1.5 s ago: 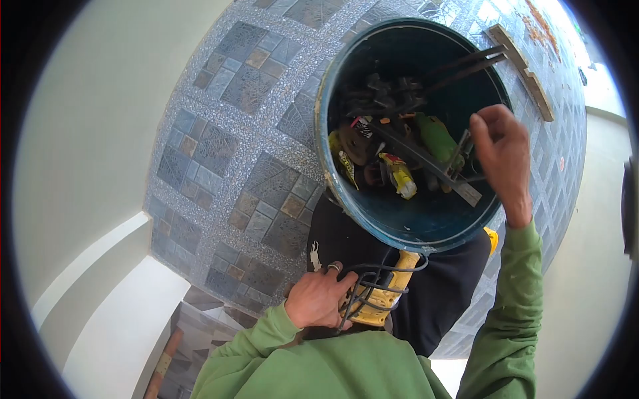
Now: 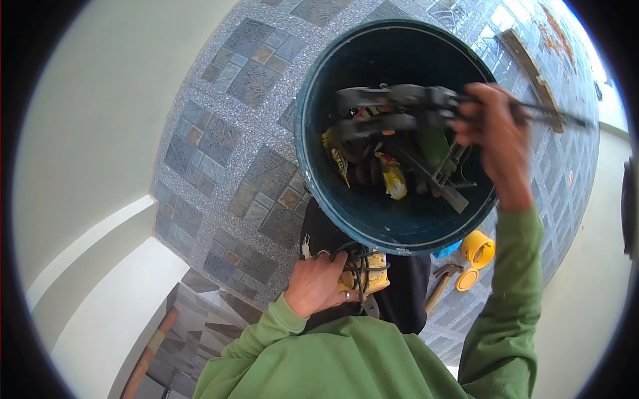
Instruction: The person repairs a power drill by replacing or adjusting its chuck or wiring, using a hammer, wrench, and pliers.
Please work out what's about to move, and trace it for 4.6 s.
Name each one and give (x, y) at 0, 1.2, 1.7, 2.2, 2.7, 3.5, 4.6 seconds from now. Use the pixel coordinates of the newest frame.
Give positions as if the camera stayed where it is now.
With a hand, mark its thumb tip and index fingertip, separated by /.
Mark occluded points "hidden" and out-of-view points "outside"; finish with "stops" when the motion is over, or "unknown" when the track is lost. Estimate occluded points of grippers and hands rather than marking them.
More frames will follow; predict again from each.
bunch of dark metal bar clamps: (424, 108) (496, 249) (490, 244) (486, 244) (482, 243) stops
green plastic bottle: (433, 145) (430, 163) (399, 176) (389, 176) (385, 130) stops
metal square and yellow-handled saw bundle: (444, 178) (422, 151) (368, 177) (361, 173) (354, 168) stops
dark metal tool with yellow handles: hidden (405, 99) (405, 99) (405, 99) (405, 99) (391, 101) (482, 63)
left hand: (358, 296)/(335, 260) (447, 128)/(425, 129) (414, 165)/(402, 160) (393, 174)/(373, 157) (393, 157)/(402, 147) (385, 139)/(397, 132) (474, 92)/(485, 62)
right hand: (483, 88)/(473, 90) (521, 266)/(515, 261) (515, 260)/(510, 256) (513, 259)/(507, 255) (511, 258)/(504, 254) stops

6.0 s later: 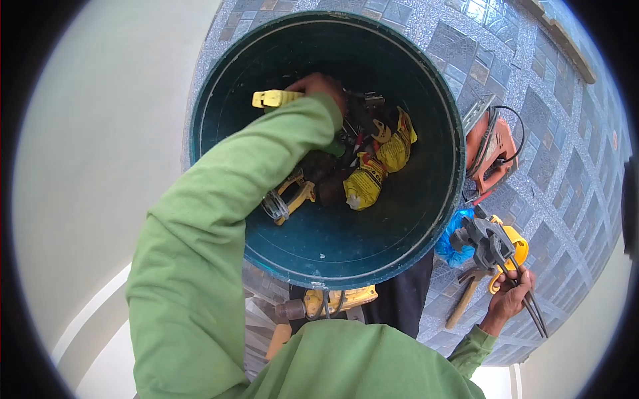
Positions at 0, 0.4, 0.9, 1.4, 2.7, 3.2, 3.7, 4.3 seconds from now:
yellow corded power drill: (332, 301) (332, 301) (332, 301) (344, 309) (341, 294) stops
bunch of dark metal bar clamps: (494, 251) (500, 256) (570, 306) (332, 166) (385, 115) (339, 175) (310, 189) (293, 181)
dark metal tool with yellow handles: (285, 99) (290, 85) stops
left hand: (322, 107)/(320, 98) (328, 117)/(324, 105) (259, 172)/(263, 147) (332, 328)/(318, 304) (412, 124)/(402, 93) (350, 228)/(346, 226) (313, 256)/(306, 253) (303, 254)/(296, 250)

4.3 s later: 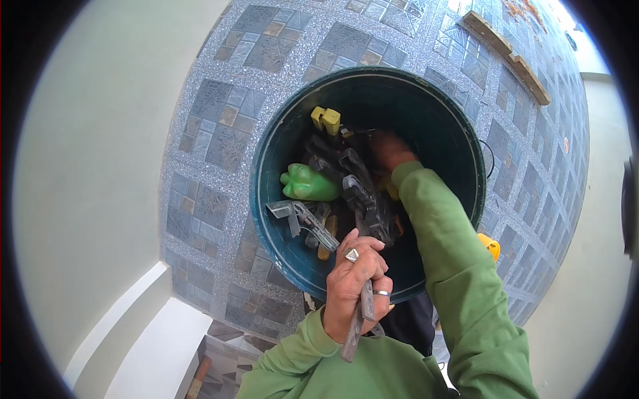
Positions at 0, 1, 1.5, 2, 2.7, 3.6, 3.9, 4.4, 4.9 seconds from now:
bunch of dark metal bar clamps: (363, 219) (363, 215) (363, 213) (362, 213) (360, 210) (368, 211) (382, 223) (416, 197) (422, 219)
small metal chuck key: hidden hidden hidden hidden hidden hidden (428, 154) (533, 337) (490, 353)
left hand: (380, 281)/(379, 279) (380, 280)/(381, 278) (381, 282)/(379, 280) (378, 280)/(376, 282) (382, 281)/(379, 282) (382, 274)/(382, 274) (398, 267)/(395, 265) (440, 210)/(439, 198) (413, 327)/(414, 319)
right hand: (373, 148)/(374, 140) (374, 153)/(380, 154) (373, 148)/(376, 136) (365, 171)/(363, 168) (369, 140)/(372, 141) (378, 139)/(383, 138) (439, 162)/(436, 154) (532, 343)/(536, 335) (495, 352)/(500, 349)

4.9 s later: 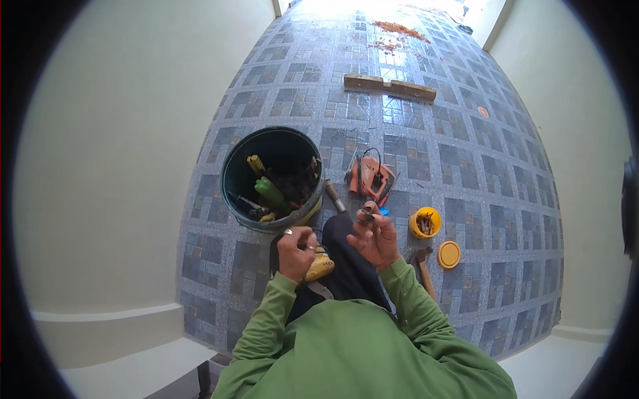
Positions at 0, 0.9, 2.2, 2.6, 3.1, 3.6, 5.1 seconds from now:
yellow corded power drill: (318, 264) (320, 267) (282, 304) (258, 328) (229, 332) (261, 313) (325, 296)
small metal chuck key: (366, 214) (358, 241) hidden hidden hidden hidden hidden
left hand: (313, 236)/(308, 228) (331, 249)/(317, 242) (278, 322)/(278, 281) (241, 348)/(256, 299) (193, 353)/(186, 307) (222, 307)/(238, 289) (289, 339)/(314, 334)
right hand: (377, 216)/(370, 206) (367, 238)/(357, 248) (346, 251)/(345, 252) (282, 267)/(281, 263) (379, 210)/(382, 212) (472, 220)/(472, 231) (350, 255)/(334, 260)

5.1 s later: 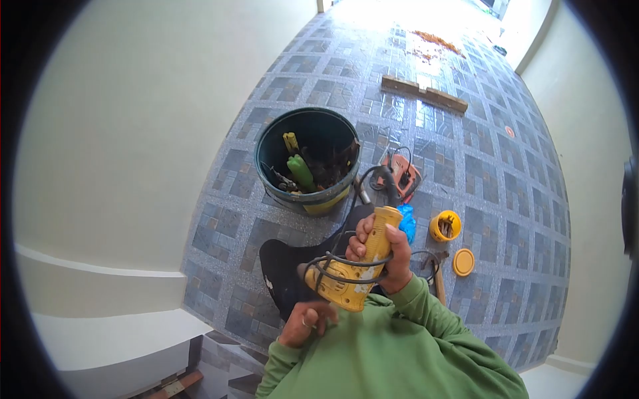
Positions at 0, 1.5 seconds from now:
yellow corded power drill: (354, 269) (289, 267)
left hand: (306, 314)/(330, 314) (288, 286)/(291, 241)
right hand: (388, 226)/(370, 231) (504, 203)/(497, 222)

